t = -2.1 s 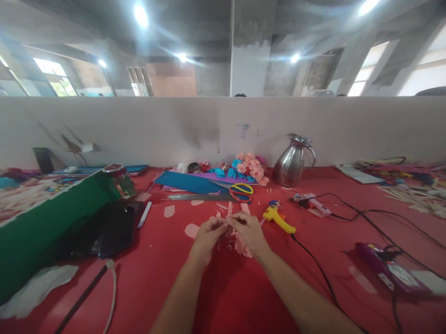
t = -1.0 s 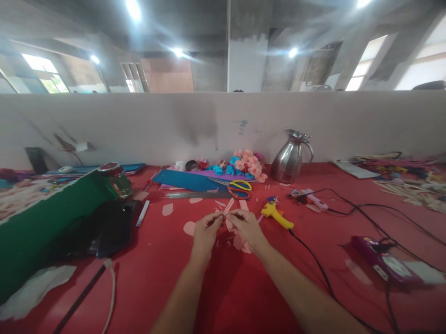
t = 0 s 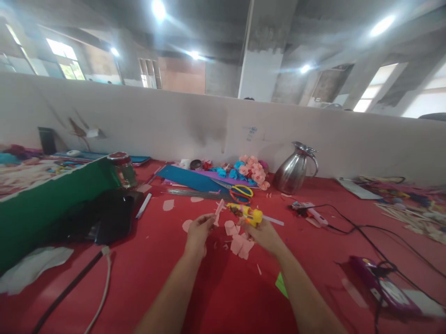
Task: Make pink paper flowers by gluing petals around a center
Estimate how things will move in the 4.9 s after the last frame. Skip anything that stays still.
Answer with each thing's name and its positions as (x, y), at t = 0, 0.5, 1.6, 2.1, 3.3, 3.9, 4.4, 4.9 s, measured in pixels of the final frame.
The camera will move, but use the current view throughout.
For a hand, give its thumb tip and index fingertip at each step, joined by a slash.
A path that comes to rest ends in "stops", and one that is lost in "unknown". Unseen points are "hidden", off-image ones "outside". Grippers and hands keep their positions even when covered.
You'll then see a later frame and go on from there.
yellow hot glue gun: (250, 215) (244, 219) (258, 211) (274, 226) stops
pink paper flower center on a stem: (220, 211) (219, 210) (220, 209) (231, 209) (236, 211) (222, 217) stops
left hand: (217, 218)/(215, 216) (218, 218)/(216, 215) (218, 218)/(216, 216) (227, 220)/(225, 217) (229, 220)/(228, 217) (226, 219)/(227, 218) (227, 221)/(226, 218) (228, 223)/(227, 220)
right hand: (242, 220)/(243, 227) (235, 225)/(236, 229) (252, 215)/(255, 217) (244, 217)/(239, 214) (234, 215)/(232, 217) (225, 226)/(223, 229) (227, 226)/(223, 230) (228, 223)/(228, 229)

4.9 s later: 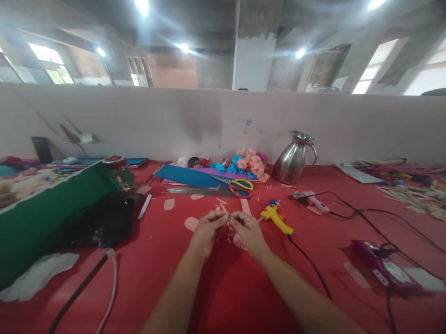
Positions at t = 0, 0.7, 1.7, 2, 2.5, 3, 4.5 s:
pink paper flower center on a stem: (225, 212) (242, 203) (237, 203) (240, 204) (240, 205) (242, 205) (240, 199)
pink paper petal: hidden (214, 217) (218, 214) (225, 216) (225, 216) (225, 217) (218, 226)
left hand: (229, 217)/(227, 214) (188, 215)/(190, 213) (214, 212)/(214, 213) (225, 215)/(218, 209) (228, 219)/(220, 211) (222, 217)/(219, 210) (211, 220)/(216, 217)
right hand: (229, 218)/(229, 224) (241, 208)/(242, 214) (238, 209)/(239, 215) (230, 216)/(230, 217) (228, 219)/(229, 221) (231, 216)/(231, 219) (240, 208)/(235, 211)

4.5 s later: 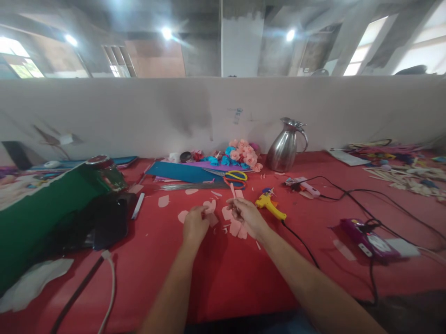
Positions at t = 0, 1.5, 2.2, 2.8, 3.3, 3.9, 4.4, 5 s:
yellow hot glue gun: (268, 204) (247, 197) (227, 217) (228, 216) (230, 214) (227, 217) (231, 214) (232, 211)
pink paper flower center on a stem: (233, 191) (203, 205) stops
left hand: (206, 214)/(211, 211) (206, 219)/(206, 220) stops
right hand: (233, 200)/(229, 203) (250, 208)/(253, 211) (227, 224)/(234, 232) (227, 222)/(234, 230) (228, 222)/(233, 228) (226, 223)/(229, 227) (230, 220)/(234, 226) (232, 218)/(235, 221)

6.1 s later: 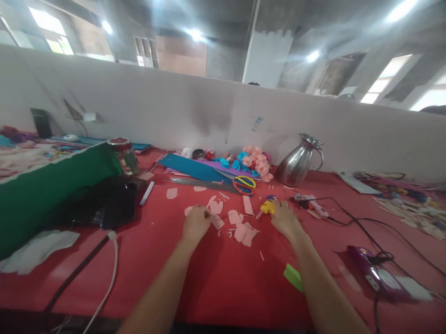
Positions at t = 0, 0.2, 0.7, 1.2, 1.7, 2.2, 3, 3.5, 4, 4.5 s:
yellow hot glue gun: (268, 208) (278, 211) stops
pink paper flower center on a stem: (210, 202) (209, 201) (211, 195) (232, 186) (237, 198) (238, 200) (238, 204) stops
pink paper petal: (217, 222) (216, 222) (230, 210) (255, 193) (249, 198) (246, 201) (243, 202) stops
left hand: (208, 217)/(209, 218) (211, 214)/(211, 215) (220, 206)/(218, 207) (236, 198)/(234, 201) (236, 209)/(233, 207) (237, 210)/(234, 208) (237, 211)/(233, 207) (236, 211)/(233, 208) stops
right hand: (274, 214)/(273, 202) (255, 209)/(251, 200) (232, 207)/(230, 213) (260, 193)/(255, 195) (253, 197)/(250, 200) (249, 199)/(246, 204) (246, 200)/(244, 206) (246, 201)/(243, 205) (245, 205)/(243, 206) (244, 204)/(245, 209)

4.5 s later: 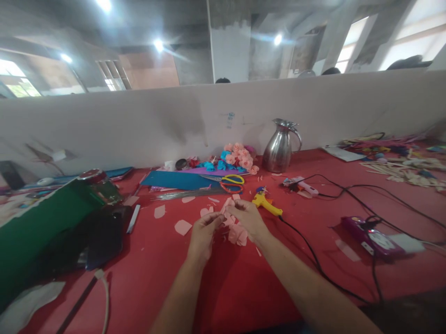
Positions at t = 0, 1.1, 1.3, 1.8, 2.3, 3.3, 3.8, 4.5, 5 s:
pink paper flower center on a stem: (224, 209) (219, 205) (218, 205) (214, 207) (214, 208) (214, 207) (212, 208) stops
pink paper petal: (228, 207) (216, 201) (216, 201) (215, 203) (215, 205) (216, 205) (214, 206) (212, 206) (209, 207)
left hand: (225, 217)/(223, 214) (219, 214)/(219, 213) (219, 214)/(216, 212) (214, 213)/(213, 212) (217, 215)/(213, 215) (216, 213)/(217, 216) (216, 214)/(216, 216) stops
right hand: (228, 207)/(230, 212) (216, 221)/(214, 218) (215, 219)/(214, 221) (214, 220)/(216, 222) (213, 223)/(214, 225) (214, 223)/(215, 225) (214, 224)/(215, 227) stops

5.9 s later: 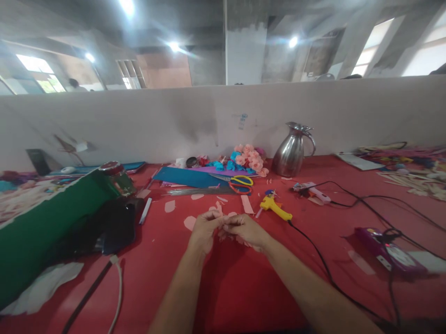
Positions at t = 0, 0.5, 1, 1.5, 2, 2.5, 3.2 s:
left hand: (228, 218)/(221, 224) (227, 218)/(225, 218) (229, 218)/(230, 214) (229, 218)/(227, 217) (228, 218)/(228, 220) (228, 215)/(228, 213) (229, 218)/(228, 216)
right hand: (221, 227)/(219, 232) (223, 225)/(221, 224) (222, 224)/(221, 228) (222, 222)/(225, 229) (223, 222)/(224, 229) (223, 221)/(219, 223) (226, 220)/(222, 225)

